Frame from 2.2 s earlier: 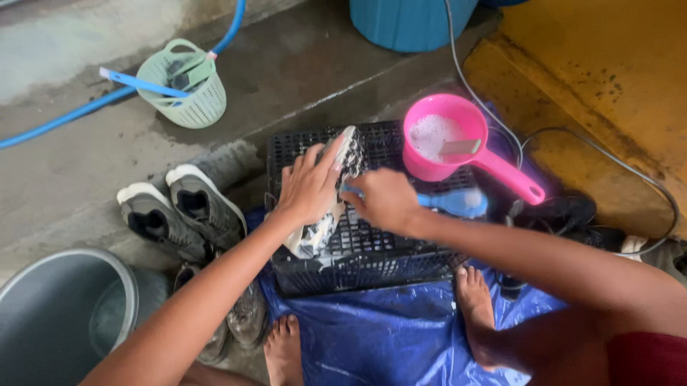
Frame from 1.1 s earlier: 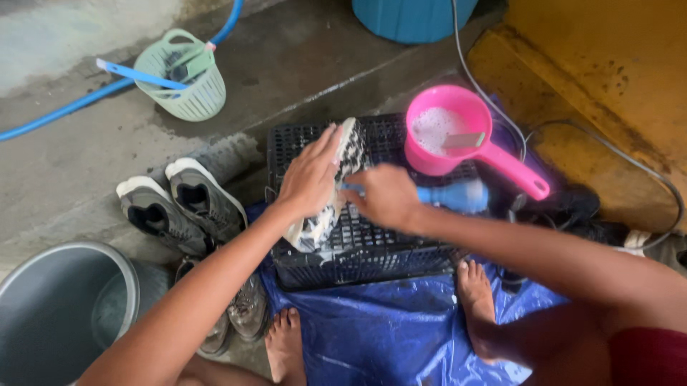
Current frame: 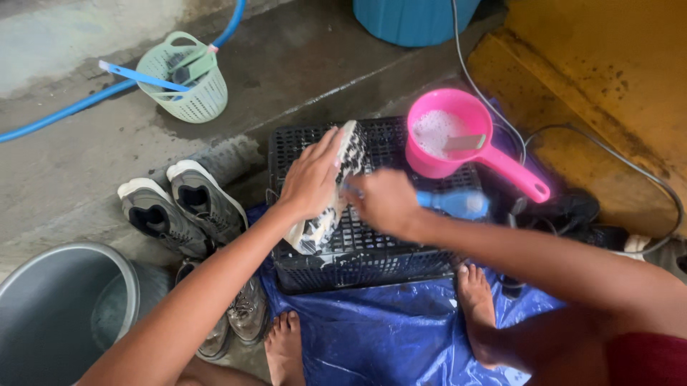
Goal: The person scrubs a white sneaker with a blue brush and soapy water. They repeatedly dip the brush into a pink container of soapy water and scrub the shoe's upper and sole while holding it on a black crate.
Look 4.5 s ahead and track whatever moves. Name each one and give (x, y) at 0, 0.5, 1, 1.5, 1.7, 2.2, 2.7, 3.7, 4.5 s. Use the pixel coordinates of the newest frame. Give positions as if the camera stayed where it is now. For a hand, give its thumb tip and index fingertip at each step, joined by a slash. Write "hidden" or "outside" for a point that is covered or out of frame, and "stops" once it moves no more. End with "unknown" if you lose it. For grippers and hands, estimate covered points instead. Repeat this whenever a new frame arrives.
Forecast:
right hand: (349, 200)/(349, 191) (347, 200)/(347, 195) (347, 212)/(342, 199) (357, 212)/(347, 203) (358, 200)/(349, 187) (345, 197)/(350, 191) (349, 197)/(353, 196) (360, 192)/(345, 172) (360, 194)/(346, 173)

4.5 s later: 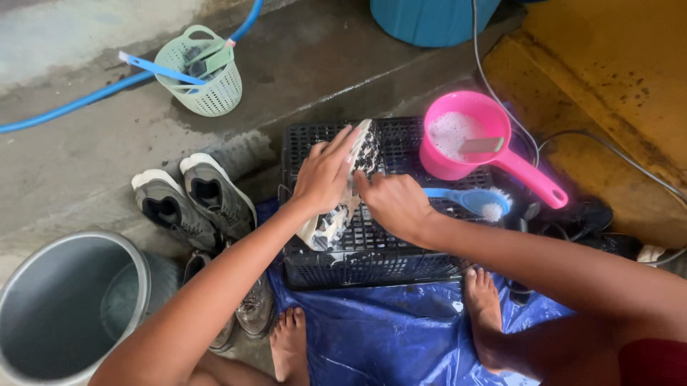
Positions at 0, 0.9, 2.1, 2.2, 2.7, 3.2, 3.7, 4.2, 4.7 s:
blue scrub brush: (434, 193) (500, 129) (447, 176) (438, 192) (448, 170) (446, 184) (446, 170) (446, 179) (442, 189)
left hand: (346, 161)/(359, 130) (361, 187)/(362, 126) (348, 201)/(366, 138) stops
right hand: (372, 192)/(359, 171) (437, 145)/(436, 136) (374, 174)/(380, 168) (368, 192)/(368, 187) (371, 175)/(376, 171) (364, 186)/(369, 181) (364, 179)/(372, 168) (368, 183)/(373, 177) (361, 191)/(365, 184)

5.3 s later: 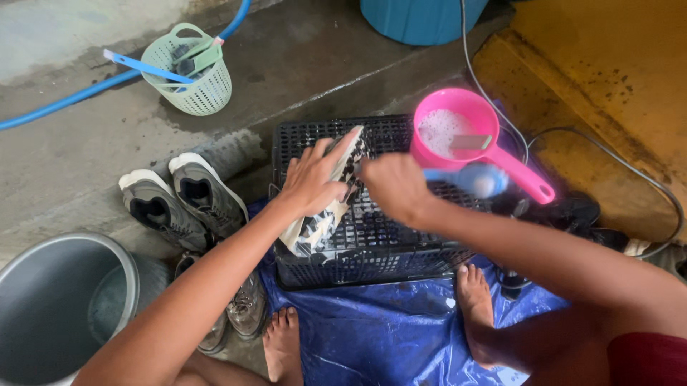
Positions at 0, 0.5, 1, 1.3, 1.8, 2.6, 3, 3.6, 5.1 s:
white sneaker with black tread: (324, 195) (324, 196) (323, 195) (322, 195) (320, 187) (326, 209) (322, 213) stops
blue scrub brush: (433, 175) (433, 170) (434, 159) (444, 143) (508, 129) (443, 170) (435, 169) (436, 182) (433, 186)
left hand: (342, 196)/(355, 131) (343, 198)/(357, 133) (340, 196)/(355, 131) (339, 197)/(357, 130) (318, 195)/(357, 132) (345, 208)/(352, 136) (338, 204)/(352, 144) (340, 197)/(347, 139) (339, 194)/(346, 138)
right hand: (362, 173)/(369, 177) (368, 178)/(372, 179) (377, 165)/(373, 157) (385, 151)/(385, 154) (432, 147)/(436, 145) (366, 172)/(366, 166) (356, 181)/(358, 180) (363, 173)/(367, 168) (359, 180)/(365, 182)

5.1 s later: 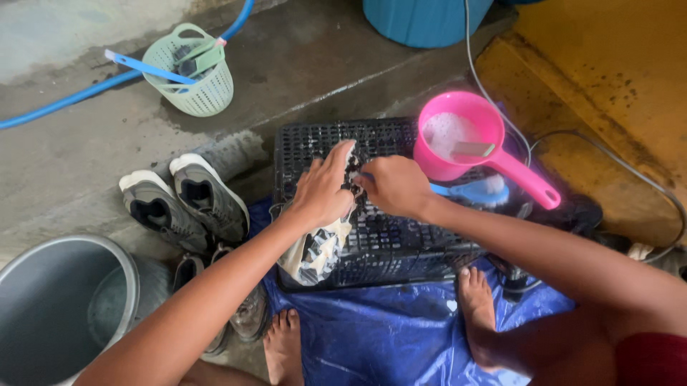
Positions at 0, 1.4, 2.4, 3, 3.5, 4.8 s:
white sneaker with black tread: (322, 218) (323, 217) (323, 217) (321, 216) (323, 215) (311, 204)
blue scrub brush: (438, 190) (436, 168) (432, 170) (428, 168) (431, 168) (519, 124)
left hand: (343, 197)/(350, 140) (343, 199)/(351, 140) (344, 200)/(350, 141) (343, 200)/(351, 139) (343, 205)/(350, 142) (353, 210)/(364, 148)
right hand: (363, 183)/(369, 185) (366, 179)/(375, 174) (362, 187)/(370, 187) (365, 187)/(365, 186) (371, 182)/(369, 175) (442, 129)/(446, 117)

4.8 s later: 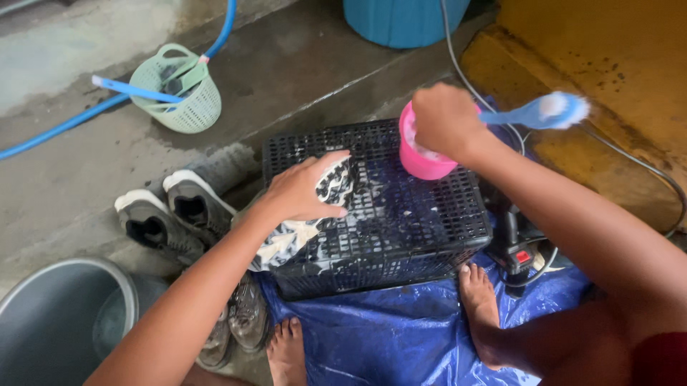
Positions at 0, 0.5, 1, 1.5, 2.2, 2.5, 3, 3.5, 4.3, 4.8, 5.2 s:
blue scrub brush: (500, 118) (423, 162) (414, 172) (418, 161) (420, 168) (420, 159) (423, 161) (420, 172) (420, 162) stops
right hand: (425, 128)/(429, 116) (347, 184)/(354, 175) (345, 198)/(347, 188) (350, 186)/(353, 176) (353, 190)/(354, 180) (351, 178)/(355, 168) (351, 174)/(358, 168) (354, 191)/(355, 182) (354, 182)/(358, 172) (349, 182)/(356, 173) (351, 188)/(356, 176)

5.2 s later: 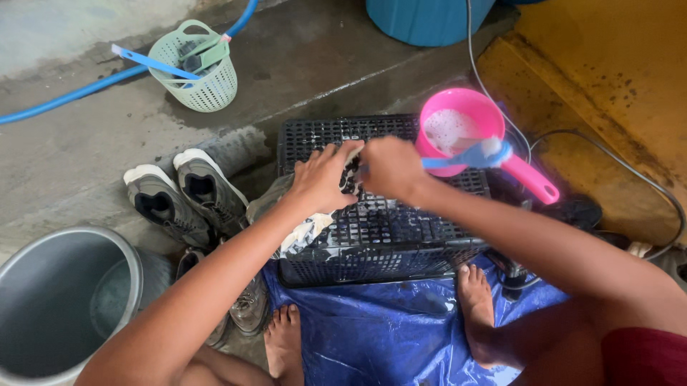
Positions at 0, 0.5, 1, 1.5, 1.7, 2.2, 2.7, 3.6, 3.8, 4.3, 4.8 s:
blue scrub brush: (435, 163) (440, 155) (433, 158) (434, 155) (438, 154) (540, 103) (523, 118) (445, 198) (444, 197) (435, 185) (428, 186)
left hand: (356, 200)/(359, 149) (356, 201)/(359, 148) (355, 201)/(356, 148) (357, 200)/(358, 148) (357, 201)/(358, 146) (354, 205)/(367, 148) (358, 209)/(371, 153) (362, 206)/(356, 158) (363, 206)/(356, 160) (358, 192)/(346, 147) (356, 191)/(343, 146)
right hand: (365, 179)/(370, 168) (366, 169)/(374, 159) (365, 178)/(371, 165) (365, 174)/(371, 159) (367, 171)/(373, 161) (454, 133)/(454, 123) (445, 118)/(450, 107) (374, 181)/(376, 175) (376, 181)/(376, 173) (366, 172)/(374, 172) (362, 169)/(369, 168)

